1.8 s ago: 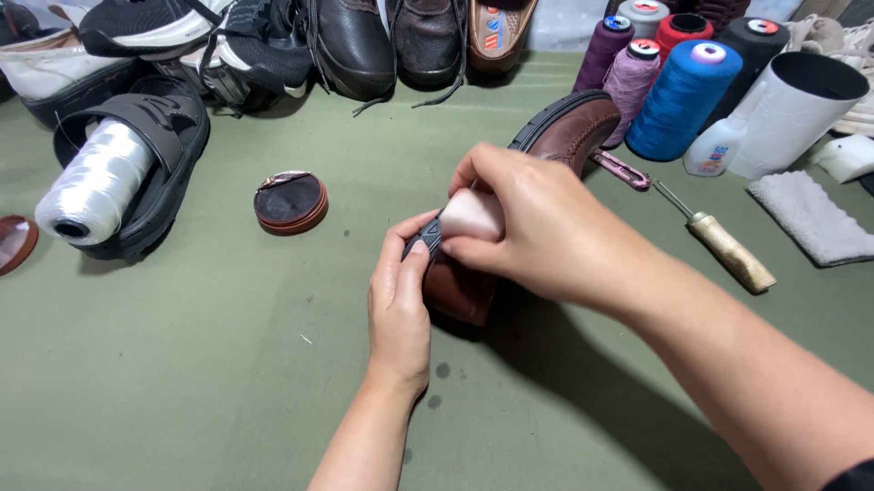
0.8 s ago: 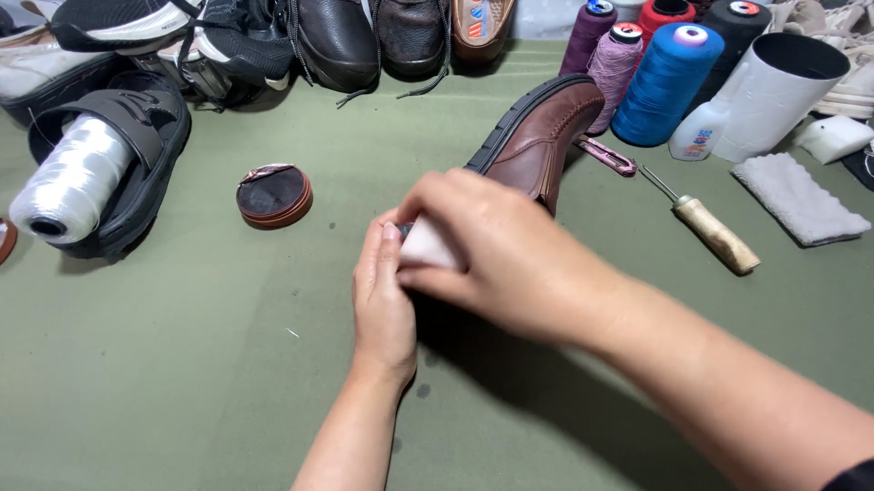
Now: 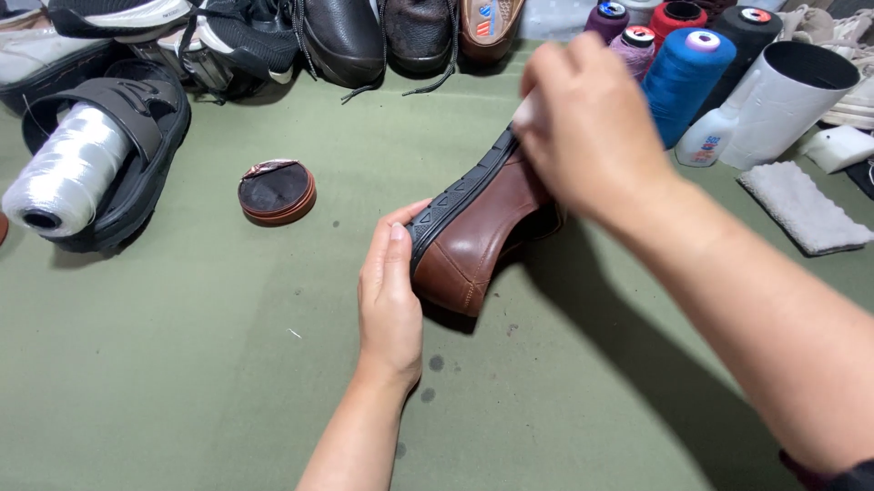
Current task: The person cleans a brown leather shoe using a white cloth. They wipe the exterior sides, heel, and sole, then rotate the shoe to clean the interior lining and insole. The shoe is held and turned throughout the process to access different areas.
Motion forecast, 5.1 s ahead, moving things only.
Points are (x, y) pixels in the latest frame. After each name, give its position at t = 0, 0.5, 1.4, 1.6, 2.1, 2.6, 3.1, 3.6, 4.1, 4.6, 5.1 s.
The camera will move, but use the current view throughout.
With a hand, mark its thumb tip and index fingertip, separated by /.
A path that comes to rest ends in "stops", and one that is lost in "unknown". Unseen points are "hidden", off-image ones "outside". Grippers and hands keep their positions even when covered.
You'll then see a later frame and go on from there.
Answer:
brown leather loafer: (498, 195) (505, 187) (497, 196) (498, 196) (509, 176) (502, 196) (501, 193) (504, 189) (509, 192) stops
white polish-stained sponge: (527, 116) (441, 231) (551, 102) (517, 141) (435, 246) (574, 108) (541, 160) (503, 221) (457, 294) (458, 301) (455, 324)
left hand: (396, 227)/(433, 206) (395, 228)/(432, 217) (397, 225)/(434, 207) (396, 227)/(433, 209) (380, 222)/(432, 222) (406, 223)/(438, 208) (385, 223)/(432, 206) (386, 231)/(431, 208) (404, 226)/(437, 208) (422, 227)/(438, 209) (413, 224)/(435, 207)
right hand: (532, 122)/(535, 87) (421, 264)/(414, 227) (552, 120)/(556, 81) (537, 151)/(524, 134) (416, 273)/(424, 244) (550, 132)/(564, 108) (480, 190)/(470, 181) (425, 275)/(387, 230) (445, 341)/(424, 331) (448, 346)/(433, 338) (466, 347)/(454, 344)

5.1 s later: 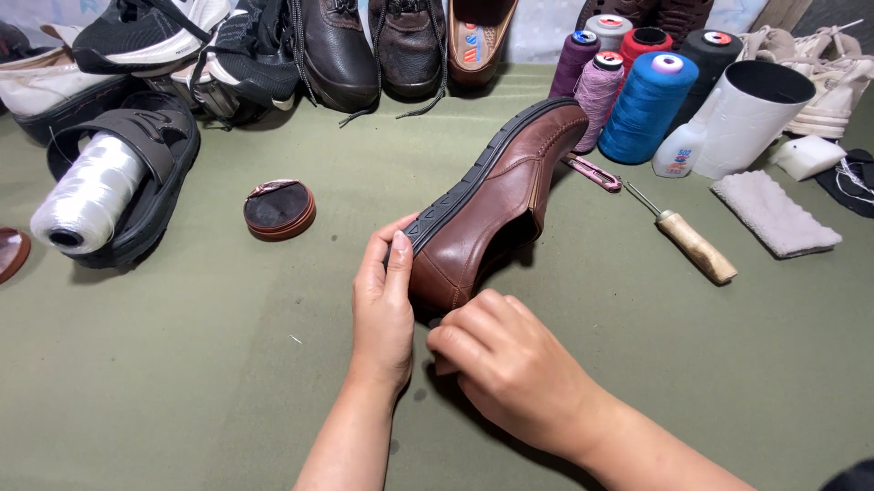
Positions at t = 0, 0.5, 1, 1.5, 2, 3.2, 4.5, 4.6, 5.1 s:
brown leather loafer: (489, 207) (494, 189) (484, 202) (483, 212) (484, 210) (480, 212) (481, 217) (484, 215) (490, 206)
white polish-stained sponge: (438, 327) (440, 251) (454, 224) (514, 137) (553, 108) (474, 175) (466, 201) (465, 208) (454, 228)
right hand: (449, 348)/(438, 346) (434, 272)/(423, 225) (430, 242)/(451, 205) (498, 157)/(516, 117) (540, 121)/(547, 90) (452, 194)/(459, 133) (453, 218)/(450, 152) (453, 220)/(446, 159) (443, 249)/(428, 177)

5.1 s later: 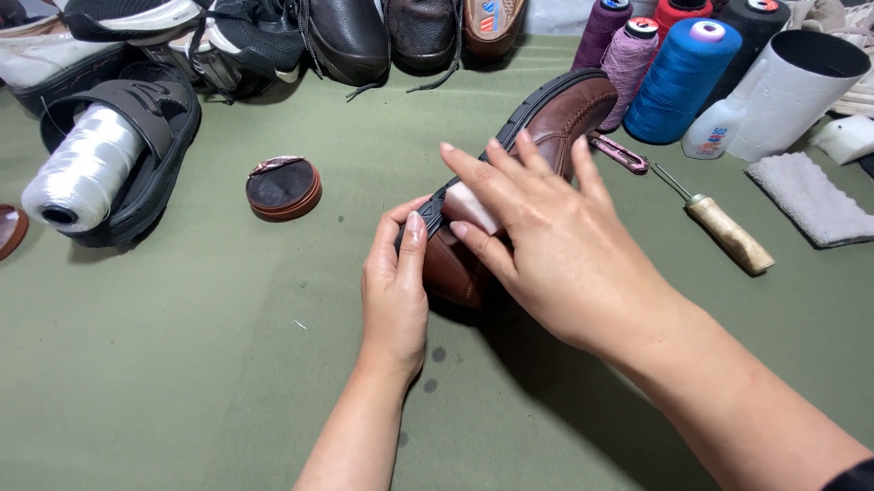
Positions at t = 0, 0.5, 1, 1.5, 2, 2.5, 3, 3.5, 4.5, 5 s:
white polish-stained sponge: (470, 209) (463, 225) (523, 138) (566, 99) (579, 71) (496, 155) (494, 169) (492, 189) (444, 318) (564, 121)
left hand: (416, 219)/(434, 206) (418, 221)/(436, 207) (414, 218)/(435, 205) (413, 219)/(434, 204) (413, 219)/(433, 205) (413, 219)/(433, 205) (401, 218)/(436, 202) (398, 216)/(431, 193) (397, 213)/(435, 193) (424, 221)/(417, 189)
right hand: (457, 232)/(442, 152) (449, 247)/(448, 168) (524, 153)/(512, 110) (555, 108)/(559, 84) (580, 96)/(585, 35) (509, 146)/(515, 146) (463, 236)/(461, 236) (506, 213)/(503, 156) (460, 330)/(438, 287) (572, 149)/(558, 93)

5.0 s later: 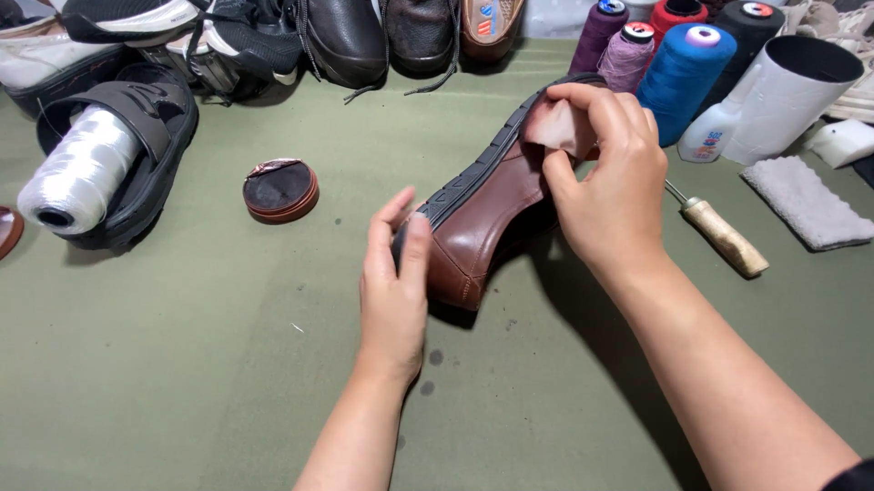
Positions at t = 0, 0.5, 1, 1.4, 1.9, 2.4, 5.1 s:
brown leather loafer: (500, 195) (505, 189) (503, 189) (503, 187) (491, 189) (491, 188) (465, 119)
white polish-stained sponge: (559, 127) (593, 111) (555, 186) (549, 151) (535, 123) (572, 84) hidden
left hand: (419, 226)/(412, 194) (520, 282)/(408, 190) (497, 268)/(431, 201) (498, 267)/(430, 201) (498, 267)/(430, 200) (496, 268)/(427, 199) (370, 210)/(391, 193)
right hand: (566, 154)/(553, 98) (594, 134)/(604, 85) (566, 204)/(550, 172) (549, 190)/(542, 128) (521, 135)/(535, 102) (549, 91)/(572, 79) unknown

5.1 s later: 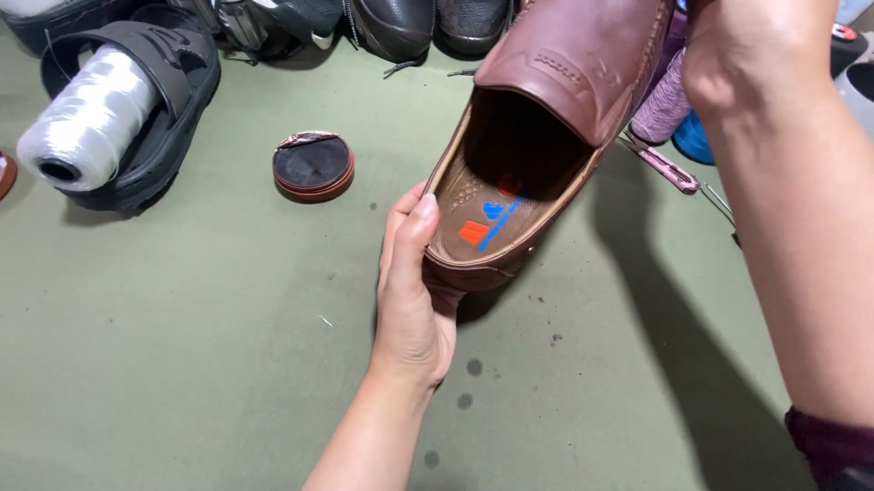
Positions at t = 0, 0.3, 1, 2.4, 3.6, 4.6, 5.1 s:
brown leather loafer: (546, 116) (559, 148) (586, 157) (567, 183) (560, 191) (540, 193) (527, 195)
white polish-stained sponge: hidden hidden (678, 181) (626, 207) (652, 219) (548, 143) (525, 138)
left hand: (429, 206)/(443, 187) (446, 206)/(492, 176) (548, 267)/(520, 202) (590, 279)/(565, 267) (533, 253)/(525, 292) (510, 245)/(516, 291) (505, 250)/(499, 297)

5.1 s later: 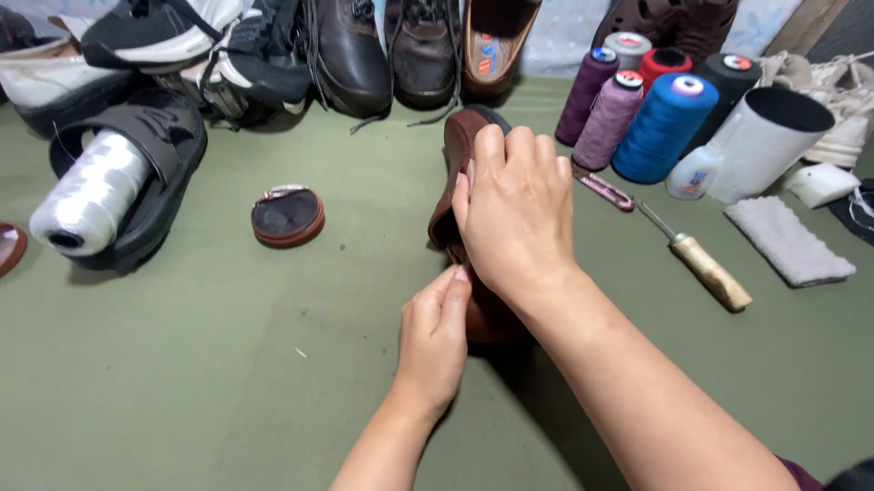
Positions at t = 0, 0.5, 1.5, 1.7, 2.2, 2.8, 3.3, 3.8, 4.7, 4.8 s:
brown leather loafer: (475, 222) (498, 204) (507, 223) (497, 219) (499, 224) (500, 220) (508, 233) (504, 231) (499, 216) (497, 217)
white polish-stained sponge: (468, 175) (504, 219) (487, 158) (478, 145) (471, 172) (446, 142) (515, 181) (515, 178) (536, 354) (534, 364)
left hand: (460, 272)/(459, 314) (469, 270)/(453, 251) (494, 185)/(485, 139) (486, 163)/(485, 122) (475, 195)/(479, 160) (461, 156)/(452, 132) (520, 196)/(524, 176) (519, 202)/(522, 172) (537, 360)/(538, 343) (535, 366)/(545, 354)
right hand: (467, 178)/(489, 166) (493, 243)/(511, 207) (514, 243)/(536, 180) (481, 256)/(494, 202) (484, 257)/(511, 195) (490, 255)/(505, 215) (588, 222)/(559, 178) (542, 222)/(536, 175) (535, 234)/(532, 177) (535, 233)/(531, 177)

